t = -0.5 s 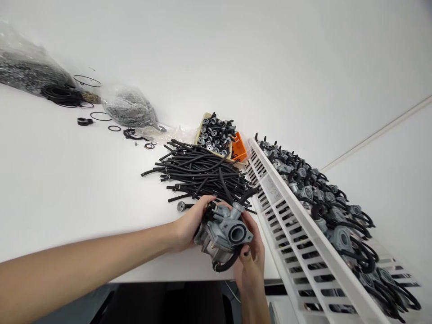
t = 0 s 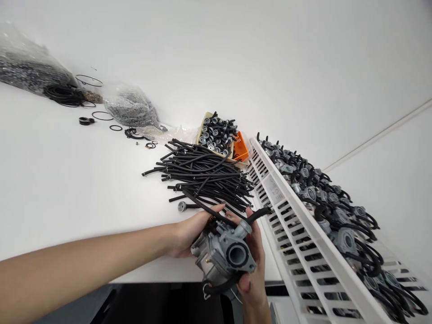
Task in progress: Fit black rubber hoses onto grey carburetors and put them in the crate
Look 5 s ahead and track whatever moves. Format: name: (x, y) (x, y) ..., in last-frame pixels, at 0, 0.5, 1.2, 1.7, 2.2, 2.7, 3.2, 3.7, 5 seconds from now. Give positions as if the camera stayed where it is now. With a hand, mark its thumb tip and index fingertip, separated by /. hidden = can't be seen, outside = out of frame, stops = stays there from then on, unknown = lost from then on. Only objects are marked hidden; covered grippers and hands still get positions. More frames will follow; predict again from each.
grey carburetor with black hoses: (225, 254) (228, 231) (213, 195) (214, 197) (217, 202) (217, 203) (222, 212) (222, 214) (220, 245)
right hand: (245, 290)/(245, 211) (247, 234)/(248, 207) (212, 240)/(217, 236) (224, 233)/(220, 228) (233, 235)/(227, 234) (229, 230)/(229, 225) (223, 229)/(237, 205) (229, 227)/(237, 208) (258, 219)/(244, 212)

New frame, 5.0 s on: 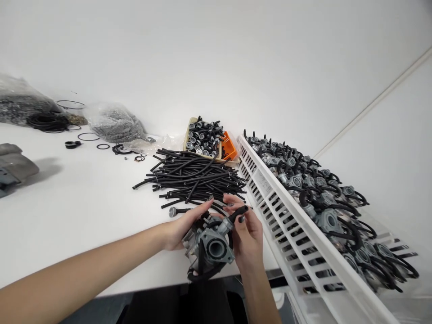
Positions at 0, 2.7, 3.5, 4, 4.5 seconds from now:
grey carburetor with black hoses: (209, 245) (362, 214) (364, 220) (369, 227) hidden
right hand: (240, 215)/(229, 210) (353, 218)/(344, 197) (354, 218)/(348, 198) (393, 223)/(396, 200) (235, 272)/(227, 259)

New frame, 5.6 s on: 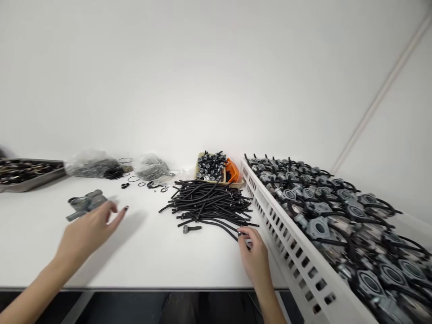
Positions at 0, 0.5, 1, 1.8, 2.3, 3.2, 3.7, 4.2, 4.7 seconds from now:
grey carburetor body: (88, 202) (88, 202) (111, 228) (194, 241) (194, 241) (194, 241) (194, 241) (202, 236) (218, 238)
metal cap with short black rubber sleeve: (189, 229) (189, 229) (189, 229) hidden hidden hidden (225, 267) (242, 246) (247, 234)
left hand: (126, 210)/(114, 216) (78, 217)/(66, 228) (117, 211)/(103, 224) (195, 203)/(180, 215) (184, 227)/(190, 226) (176, 228)/(176, 224) (188, 272)/(189, 250) (204, 250)/(208, 221) (222, 252)/(226, 223)
right hand: (242, 234)/(237, 231) (242, 237)/(237, 234) (241, 235)/(237, 234) (243, 234)/(239, 233) (244, 233)/(239, 234) (240, 240)/(235, 238) (219, 259)/(221, 258) (243, 233)/(238, 239) (244, 230)/(247, 227)

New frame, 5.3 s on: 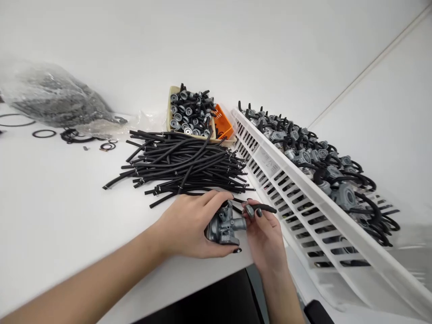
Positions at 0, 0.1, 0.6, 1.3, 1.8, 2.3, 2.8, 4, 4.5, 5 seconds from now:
metal cap with short black rubber sleeve: (253, 209) (254, 211) (251, 215) stops
left hand: (235, 244)/(233, 200) (235, 243)/(233, 199) (235, 237)/(230, 196) (236, 237)/(230, 195) (235, 235)/(230, 195) stops
right hand: (257, 210)/(251, 203) (257, 210)/(251, 204) (254, 215)/(250, 207) (252, 218)/(250, 211) (250, 217)/(247, 209) (250, 215)/(246, 210) (248, 215)/(243, 207) (243, 220)/(242, 212) (244, 219)/(243, 213) (246, 219)/(243, 208)

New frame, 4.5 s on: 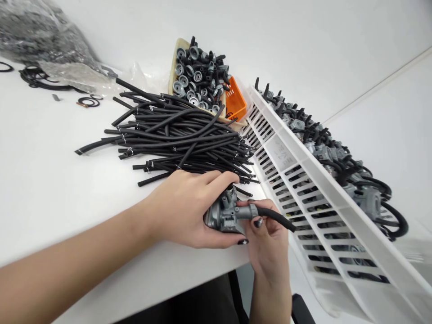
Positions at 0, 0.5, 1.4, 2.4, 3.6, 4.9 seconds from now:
right hand: (252, 214)/(251, 206) (255, 214)/(252, 201) (254, 211)/(252, 201) (258, 214)/(252, 199) (259, 214)/(253, 197) (260, 215)/(250, 199)

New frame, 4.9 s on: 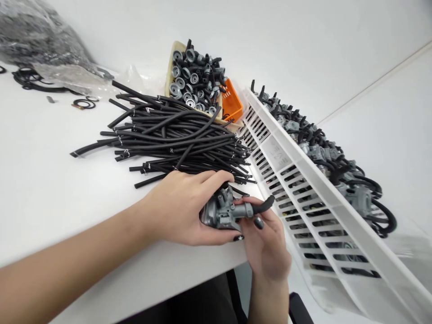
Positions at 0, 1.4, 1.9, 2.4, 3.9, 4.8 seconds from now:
right hand: (255, 215)/(246, 199) (252, 215)/(245, 198) (247, 211)/(245, 196) (251, 215)/(246, 198) (250, 212)/(245, 198) (249, 210)/(244, 197)

